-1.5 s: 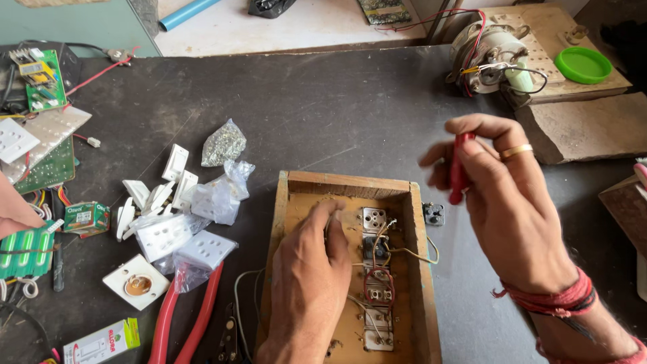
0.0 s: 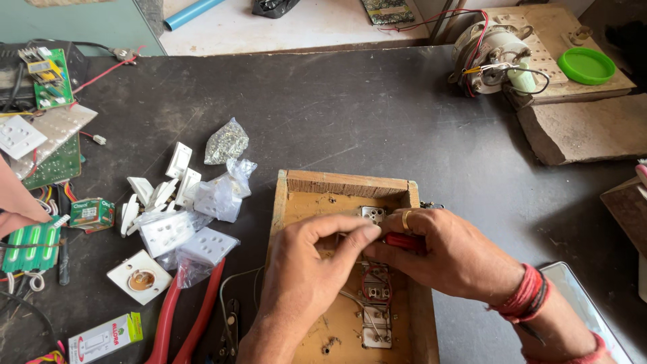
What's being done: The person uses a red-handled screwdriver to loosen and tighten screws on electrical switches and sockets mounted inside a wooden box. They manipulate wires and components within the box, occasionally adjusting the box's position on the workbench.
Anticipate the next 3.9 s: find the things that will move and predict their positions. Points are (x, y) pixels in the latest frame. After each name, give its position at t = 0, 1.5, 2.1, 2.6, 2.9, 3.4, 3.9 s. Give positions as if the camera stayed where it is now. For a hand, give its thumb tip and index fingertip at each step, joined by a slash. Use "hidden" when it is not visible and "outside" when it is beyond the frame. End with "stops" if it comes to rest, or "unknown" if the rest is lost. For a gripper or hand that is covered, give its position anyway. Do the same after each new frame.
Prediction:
red-handled screwdriver: (400, 241) (409, 260) (440, 277) (446, 314) (451, 320) (437, 337) (430, 336)
left hand: (373, 231)/(372, 225) (335, 295)/(321, 282) (386, 338)/(370, 316) (379, 340)/(384, 323) (382, 342)/(384, 331) (385, 345)/(385, 328) (375, 342)/(377, 323)
right hand: (375, 254)/(385, 239) (385, 283)/(379, 265) (424, 289)/(450, 254) (445, 312)/(449, 289) (441, 319)/(444, 296) (417, 342)/(432, 309) (437, 327)/(434, 286)

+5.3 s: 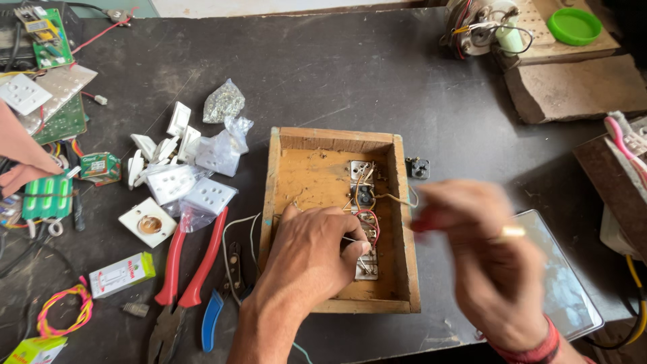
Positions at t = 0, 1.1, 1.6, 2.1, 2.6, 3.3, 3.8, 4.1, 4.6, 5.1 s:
red-handled screwdriver: (425, 222) hidden (425, 217) (418, 213) (409, 214) (398, 222) (395, 226) (398, 218) (423, 208) (416, 192)
wooden switch box: (340, 220) (338, 218) (338, 219) (338, 219) (338, 219) (338, 219) (338, 219) (338, 219) (338, 219) (332, 203)
left hand: (361, 250)/(357, 252) (370, 238)/(369, 223) (370, 236)/(366, 230) (371, 236)/(365, 233) (371, 237)/(367, 230) (371, 236)/(367, 230) (371, 238)/(367, 230) (371, 238)/(366, 232) (372, 237)/(365, 231) (353, 212)/(357, 196)
right hand: (445, 220)/(429, 189) (443, 198)/(424, 171) (418, 226)/(428, 183) (396, 218)/(424, 174) (392, 224)/(407, 181) (395, 229)/(400, 190) (408, 224)/(408, 195) (416, 223)/(409, 191) (440, 188)/(426, 169) (378, 180)/(390, 160)

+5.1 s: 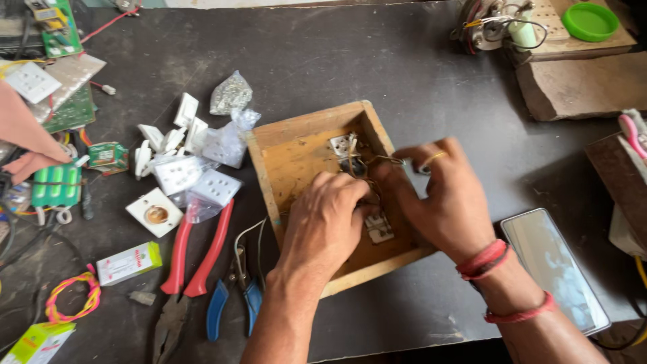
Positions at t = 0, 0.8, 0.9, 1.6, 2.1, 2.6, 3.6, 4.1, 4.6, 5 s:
red-handled screwdriver: (425, 187) (416, 168) (415, 168) (429, 160) (423, 161) (423, 186) (416, 198) stops
left hand: (360, 207)/(364, 190) (371, 209)/(369, 207) (371, 199)/(371, 190) (378, 198)/(381, 180) (363, 170)/(360, 164) (367, 230)/(374, 215) (368, 213)/(370, 204) stops
right hand: (386, 175)/(399, 155) (396, 176)/(398, 146) (394, 173)/(397, 146) (434, 148)/(433, 117) (413, 165)/(424, 130) (408, 198)/(418, 158) (400, 206)/(410, 169) stops

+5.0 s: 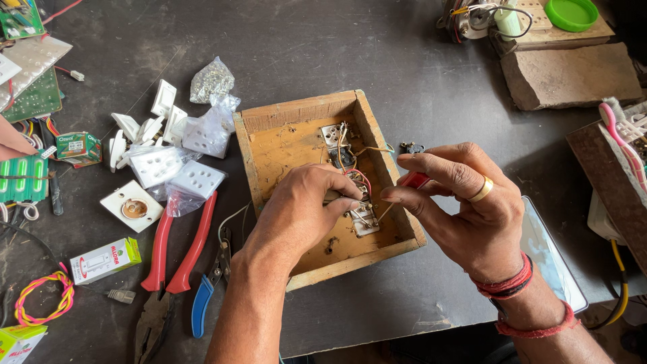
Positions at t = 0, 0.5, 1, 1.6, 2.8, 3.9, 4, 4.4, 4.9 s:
red-handled screwdriver: (408, 184) (406, 187) (408, 192) (402, 202) (402, 199) (410, 186) (408, 190) (408, 189) hidden
left hand: (353, 204)/(357, 194) (353, 205)/(356, 195) (353, 204)/(358, 193) (354, 202)/(364, 190) (357, 206)/(362, 200) (346, 188)/(356, 180) (356, 199)/(364, 187) (345, 188)/(354, 181) (349, 193)/(358, 182)
right hand: (390, 197)/(403, 156) (387, 199)/(401, 158) (403, 205)/(396, 161) (417, 216)/(401, 174) (417, 209)/(406, 178) (434, 193)/(418, 154) (417, 202)/(412, 158) (425, 193)/(418, 154) (390, 199)/(398, 183)

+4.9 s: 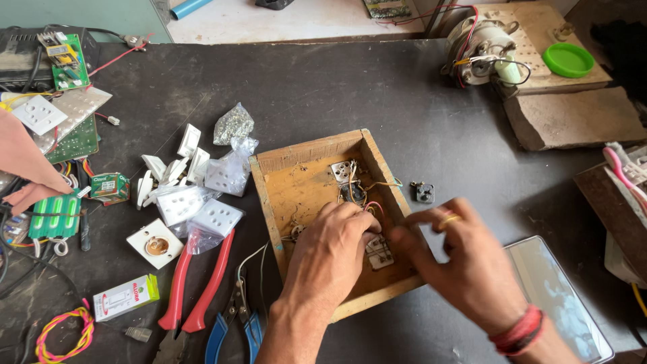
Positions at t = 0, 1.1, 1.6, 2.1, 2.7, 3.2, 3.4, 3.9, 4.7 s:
cream wire: hidden hidden (371, 210) (342, 228) (358, 229) stops
left hand: (363, 234)/(371, 223) (344, 197)/(326, 176) (350, 206)/(337, 189) (317, 174)/(323, 187) (352, 239)/(347, 225) (351, 242)/(344, 231) stops
right hand: (403, 240)/(410, 225) (544, 159)/(556, 167) unknown

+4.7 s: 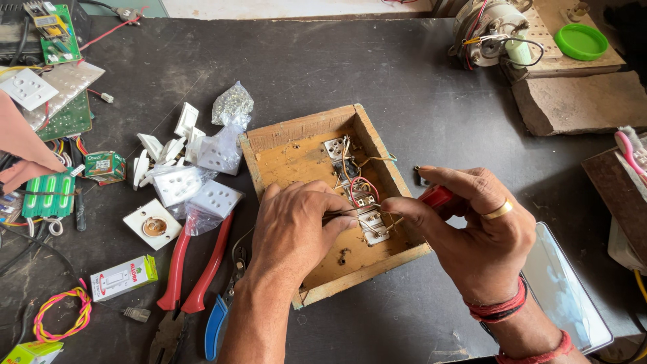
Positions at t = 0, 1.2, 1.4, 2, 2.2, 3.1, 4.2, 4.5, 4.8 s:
red-handled screwdriver: (431, 200) (418, 199) (411, 203) (404, 202) (405, 210) (420, 199) (460, 175) (440, 175) (405, 180)
cream wire: (364, 207) (364, 207) (365, 208) (363, 201) (364, 204) (320, 146) (326, 253) (312, 250) (312, 250)
left hand: (355, 222)/(347, 213) (357, 219)/(349, 212) (357, 220)/(350, 214) (357, 227)/(348, 213) (356, 224)/(349, 213) (323, 178)/(326, 189) (325, 203)/(318, 191) (303, 161)/(295, 181) (293, 190)/(282, 174)
right hand: (394, 204)/(422, 171) (394, 209)/(404, 162) (401, 219)/(397, 168) (423, 211)/(405, 176) (418, 211)/(406, 181) (431, 184)/(424, 161) (426, 158)/(421, 150) (404, 178)/(400, 164) (406, 189)/(387, 158)

